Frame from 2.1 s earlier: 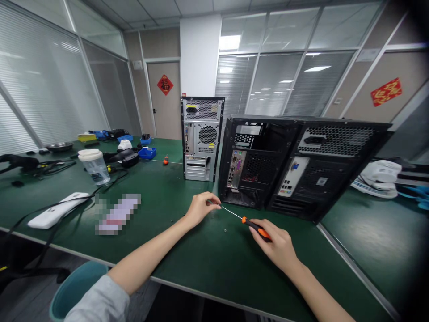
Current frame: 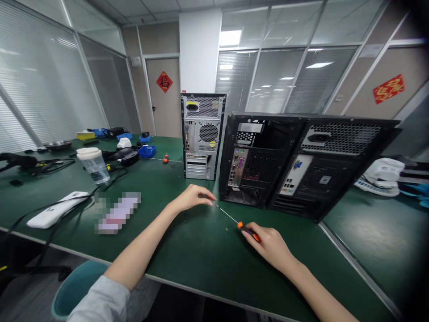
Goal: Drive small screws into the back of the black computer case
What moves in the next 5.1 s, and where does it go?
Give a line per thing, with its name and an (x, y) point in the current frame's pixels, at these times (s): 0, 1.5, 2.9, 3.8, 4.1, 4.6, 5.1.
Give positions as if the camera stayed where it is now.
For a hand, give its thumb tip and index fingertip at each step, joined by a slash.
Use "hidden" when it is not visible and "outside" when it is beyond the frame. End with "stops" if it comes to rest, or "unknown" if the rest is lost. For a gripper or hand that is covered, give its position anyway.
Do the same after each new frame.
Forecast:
orange and black screwdriver: (245, 229) (243, 222) (233, 220) (228, 217) (227, 218) (226, 217) (222, 214)
small metal screw: (218, 207) (222, 202) (222, 193) stops
left hand: (213, 204)/(216, 201) (218, 210)/(219, 200) (222, 209)/(221, 190) (222, 209)/(222, 191) (223, 209)/(222, 192) (223, 208)/(222, 193) (219, 200)/(222, 194)
right hand: (246, 233)/(245, 233) (243, 222)/(249, 229) (229, 213)/(232, 222) (226, 209)/(228, 217) (225, 210)/(225, 217) (225, 209)/(223, 215) (221, 207)/(220, 213)

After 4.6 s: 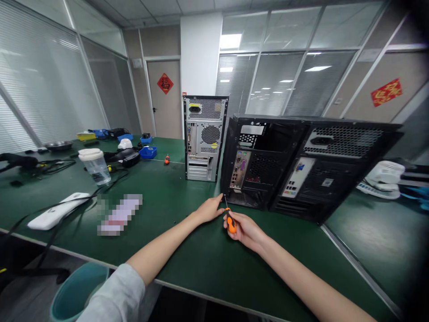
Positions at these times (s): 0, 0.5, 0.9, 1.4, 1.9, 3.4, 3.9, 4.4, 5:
left hand: (225, 210)/(224, 195) (221, 202)/(225, 196) (221, 202)/(225, 196) (221, 202)/(225, 195) (224, 200)/(225, 196) (230, 207)/(231, 211) (230, 206)/(230, 211) (232, 206)/(230, 212) (230, 211)/(231, 212)
right hand: (228, 211)/(226, 218) (224, 209)/(223, 215) (223, 210)/(221, 215) (224, 211)/(220, 214) (226, 215)/(222, 215) (221, 217)/(224, 223) (223, 217)/(229, 222) (224, 219)/(228, 221) (226, 221)/(227, 220)

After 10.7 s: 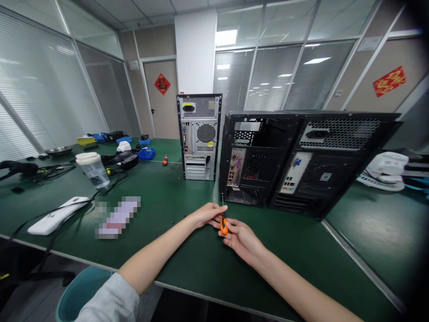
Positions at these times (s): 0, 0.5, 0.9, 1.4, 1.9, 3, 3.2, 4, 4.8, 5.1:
left hand: (229, 206)/(222, 214) (227, 209)/(225, 213) (226, 210)/(229, 215) (228, 208)/(227, 215) (229, 206)/(225, 216) (229, 207)/(220, 213) (229, 206)/(221, 214) (226, 209)/(231, 216) stops

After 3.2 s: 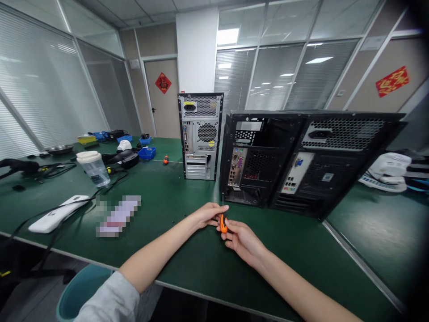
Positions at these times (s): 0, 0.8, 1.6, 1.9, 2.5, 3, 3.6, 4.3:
left hand: (230, 206)/(222, 214) (227, 209)/(232, 216) (229, 210)/(228, 215) (230, 210)/(229, 216) (230, 209)/(228, 216) (231, 210)/(225, 217) (232, 210)/(223, 217) (233, 210)/(221, 215)

